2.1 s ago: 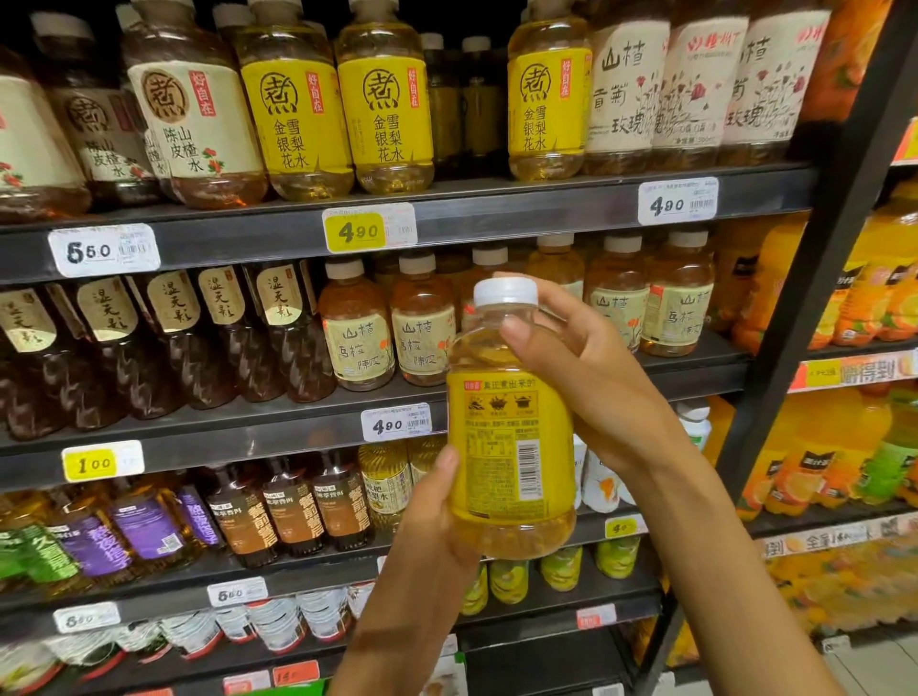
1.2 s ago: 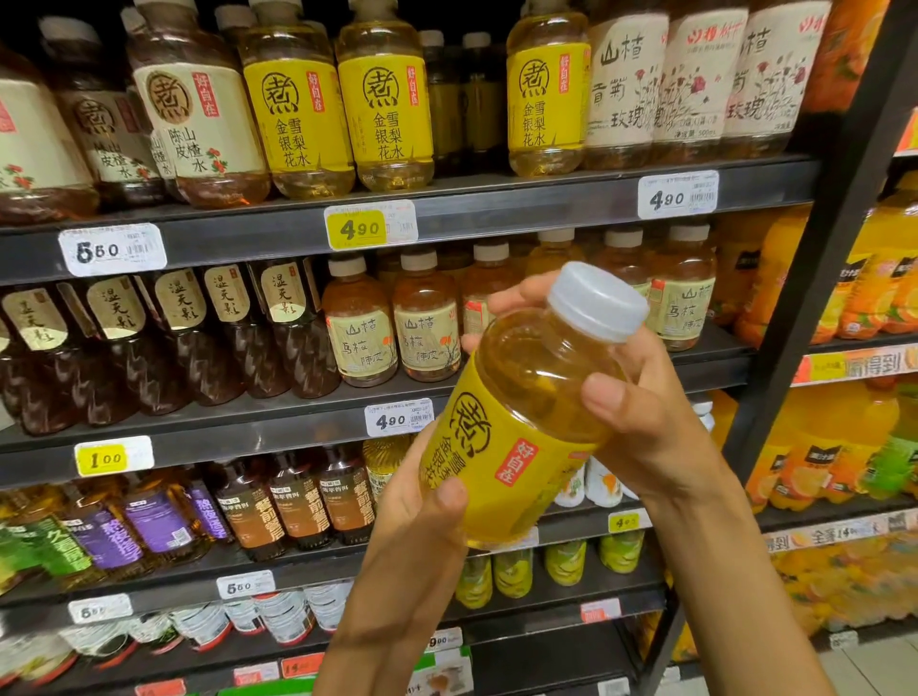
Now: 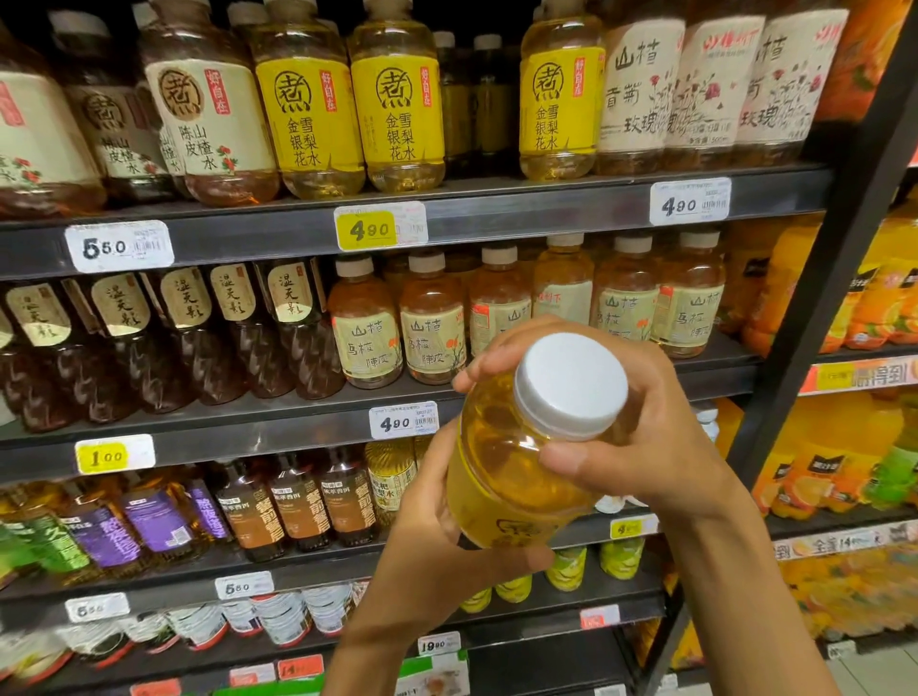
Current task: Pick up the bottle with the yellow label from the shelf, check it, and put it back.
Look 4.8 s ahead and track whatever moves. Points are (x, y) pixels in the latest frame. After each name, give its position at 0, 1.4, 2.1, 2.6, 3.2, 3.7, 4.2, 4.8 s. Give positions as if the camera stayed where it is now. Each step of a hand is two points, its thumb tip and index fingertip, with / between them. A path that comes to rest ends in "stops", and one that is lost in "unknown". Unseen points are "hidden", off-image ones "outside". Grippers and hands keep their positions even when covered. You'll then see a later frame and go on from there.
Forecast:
yellow-label drink bottle: (528, 448) (553, 440) (553, 448) (551, 448) (545, 444) (565, 453) (545, 443) (537, 433)
left hand: (556, 564)/(504, 425) (521, 469)/(568, 445) (593, 564)/(570, 471) (585, 553)/(552, 449) (581, 556)/(555, 453) (544, 507)/(556, 453) (547, 510)/(557, 453) (525, 492)/(543, 447)
right hand: (518, 424)/(484, 347) (540, 313)/(521, 327) (541, 305)/(487, 314) (547, 302)/(505, 320) (550, 289)/(497, 306) (585, 270)/(518, 291) (552, 270)/(493, 285) (550, 275)/(492, 279)

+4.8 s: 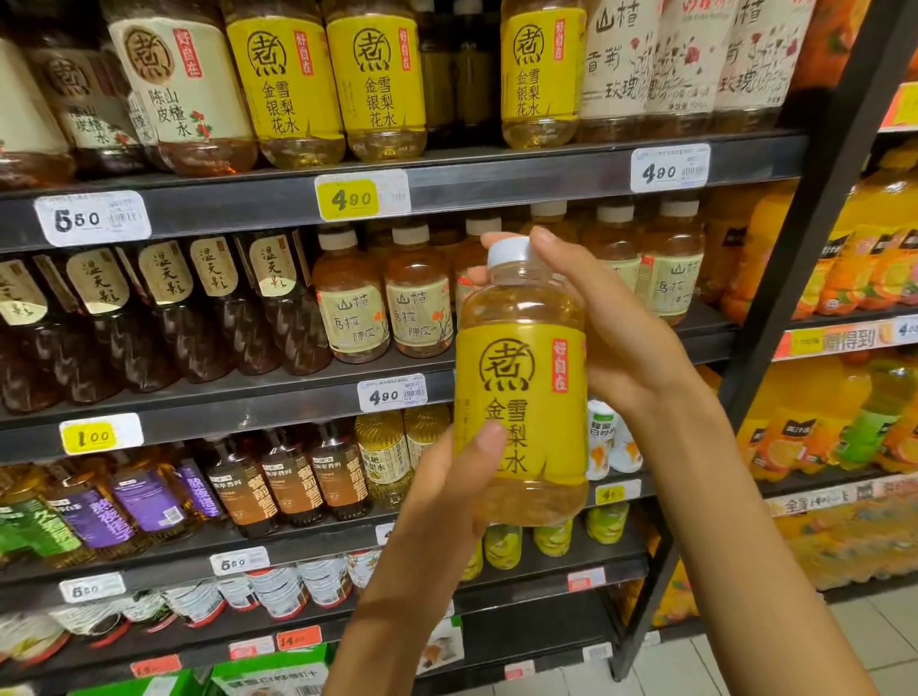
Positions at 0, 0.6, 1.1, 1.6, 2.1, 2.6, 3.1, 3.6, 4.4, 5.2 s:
yellow-label drink bottle: (521, 390) (523, 398) (521, 397) (523, 400) (513, 385) (517, 373) (527, 356) (520, 351) (520, 358) (536, 377)
left hand: (509, 443)/(527, 405) (541, 473)/(537, 406) (501, 442)/(536, 408) (481, 415)/(542, 403) (472, 415)/(522, 403) (470, 402)/(518, 385) unknown
right hand: (531, 235)/(475, 243) (519, 247)/(482, 251) (516, 243)/(488, 237) (521, 229)/(470, 232) (526, 224)/(481, 233) (506, 245)/(478, 239) (506, 221)/(494, 241) (503, 223)/(480, 245) (517, 258)/(511, 194) (559, 309)/(489, 264)

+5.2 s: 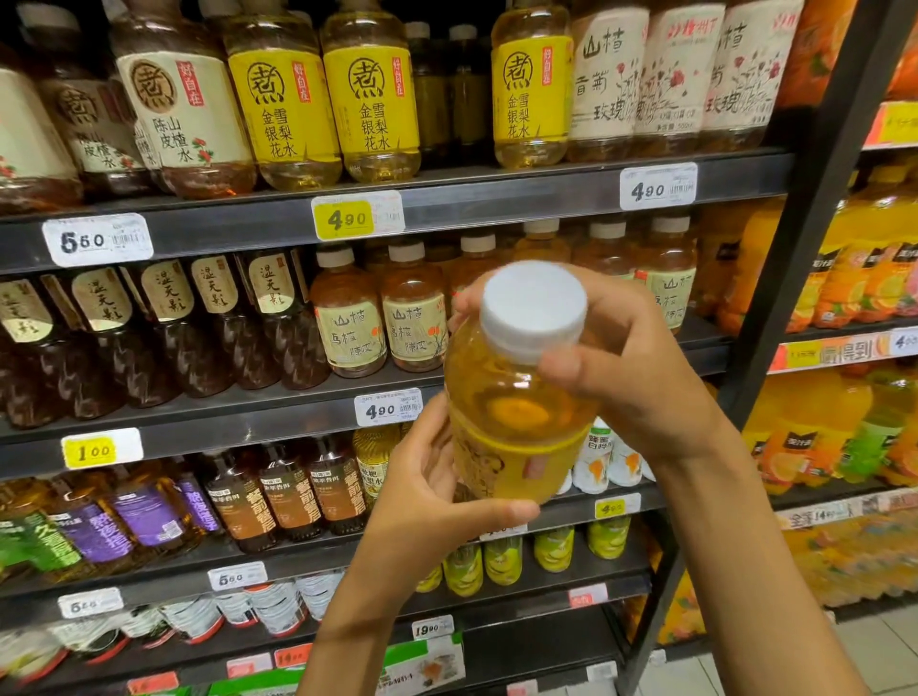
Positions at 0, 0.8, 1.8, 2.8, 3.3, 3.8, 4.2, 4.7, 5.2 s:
yellow-label drink bottle: (519, 395) (508, 396) (491, 392) (506, 398) (495, 383) (499, 243) (477, 108) (463, 76) (462, 76)
left hand: (543, 515)/(501, 392) (498, 465)/(511, 415) (502, 465)/(487, 385) (459, 404)/(513, 392) (471, 422)/(491, 400) (474, 262)/(499, 247) (511, 186)/(453, 105) (495, 140)/(408, 69) (489, 126)/(415, 85)
right hand: (532, 332)/(471, 286) (522, 240)/(461, 252) (492, 260)/(467, 259) (510, 230)/(452, 245) (499, 236)/(470, 237) (527, 91)/(491, 100) outside outside outside

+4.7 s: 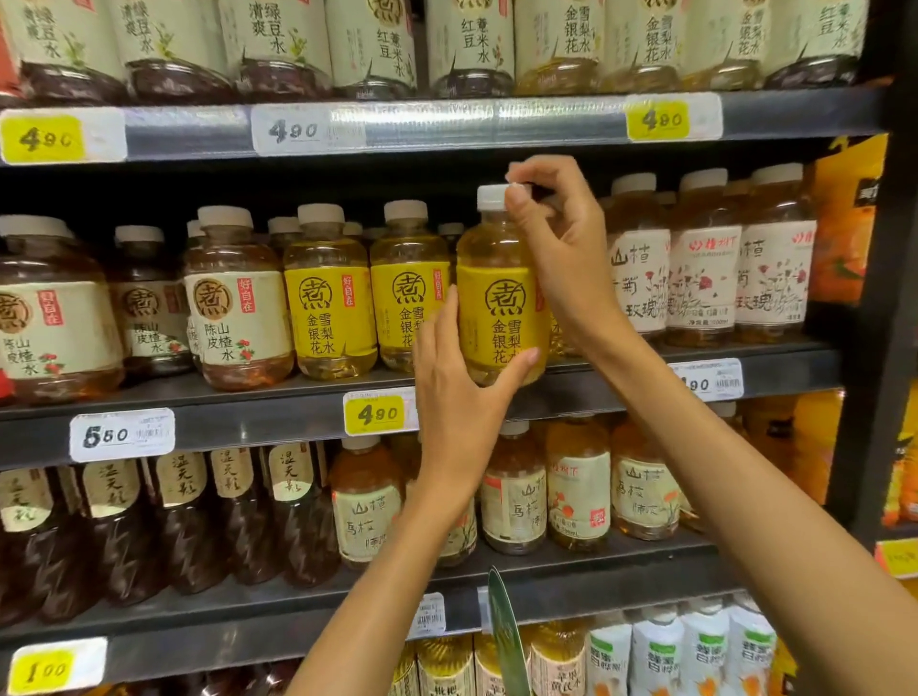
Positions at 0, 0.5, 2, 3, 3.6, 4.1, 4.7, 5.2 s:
yellow-label drink bottle: hidden hidden (584, 276) (606, 502) (660, 578) (779, 587) (769, 584) (752, 593)
left hand: (534, 347)/(449, 283) (525, 327)/(454, 291) (545, 355)/(509, 290) (644, 646)/(613, 538) (631, 603)/(677, 552) (827, 615)/(782, 557) (738, 571)/(724, 540) (725, 573)/(794, 572)
right hand: (512, 196)/(506, 185) (503, 219)/(513, 187) (573, 225)/(614, 169) (616, 348)/(548, 364) (660, 389)/(587, 428) (738, 408)/(707, 431) (761, 400)/(720, 413) (725, 424)/(664, 435)

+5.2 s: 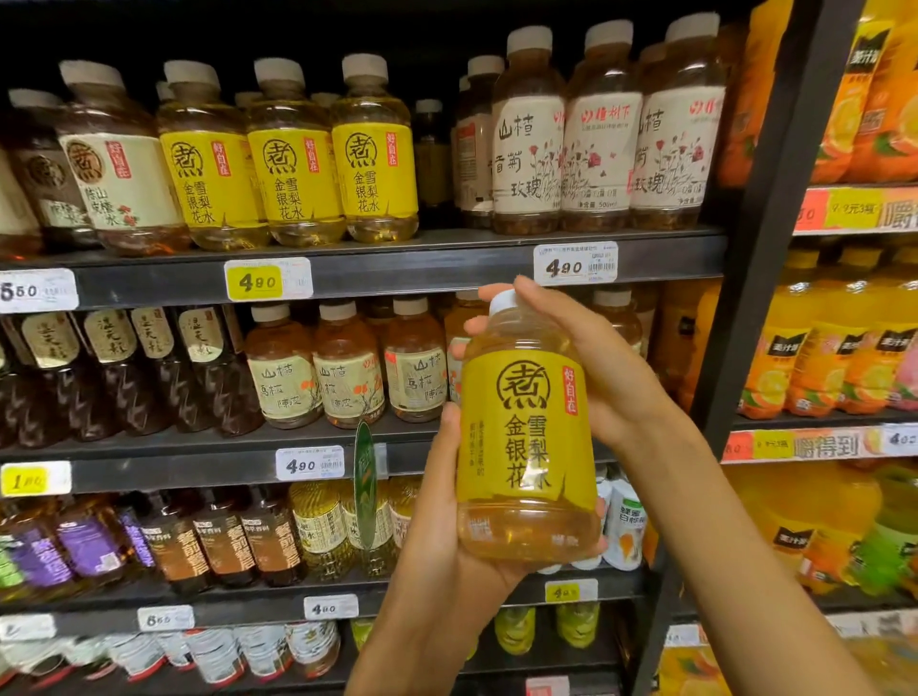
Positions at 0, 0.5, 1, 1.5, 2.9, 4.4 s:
yellow-label drink bottle: (525, 431) (528, 457) (516, 447) (533, 451) (524, 455) (507, 476)
left hand: (466, 401)/(565, 416) (512, 482)/(559, 415) (470, 443)/(544, 446) (557, 538)/(540, 456) (536, 609)/(503, 487) (470, 468)/(530, 446)
right hand: (515, 283)/(474, 296) (509, 345)/(503, 372) (516, 293)/(479, 304) (573, 278)/(500, 289) (530, 311)/(471, 307) (508, 294)/(455, 308)

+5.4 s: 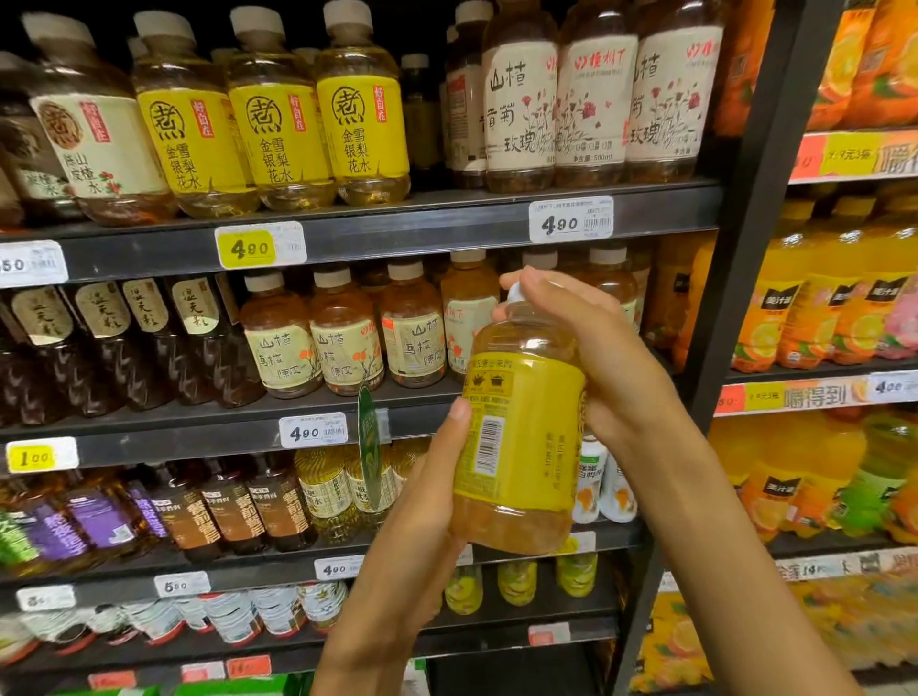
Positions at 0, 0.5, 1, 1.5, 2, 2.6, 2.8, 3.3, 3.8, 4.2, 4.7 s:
yellow-label drink bottle: (521, 425) (515, 426) (523, 435) (520, 435) (506, 419) (511, 421) (511, 412) (519, 429) (514, 433) (513, 442) (500, 437)
left hand: (470, 413)/(523, 398) (466, 405)/(541, 426) (505, 444)/(560, 453) (498, 460)/(524, 438) (559, 500)/(508, 394) (557, 517)/(514, 400) (560, 490)/(509, 390) (479, 434)/(505, 406) (445, 411)/(516, 390) (477, 432)/(520, 419) (443, 420)/(559, 455)
right hand: (515, 277)/(494, 282) (492, 307)/(469, 318) (493, 327)/(483, 342) (510, 294)/(480, 293) (498, 358)/(468, 304) (517, 313)/(453, 311) (510, 291)/(471, 302) (523, 286)/(468, 307) (522, 275)/(469, 300) (506, 284)/(480, 310) (483, 320)/(461, 334)

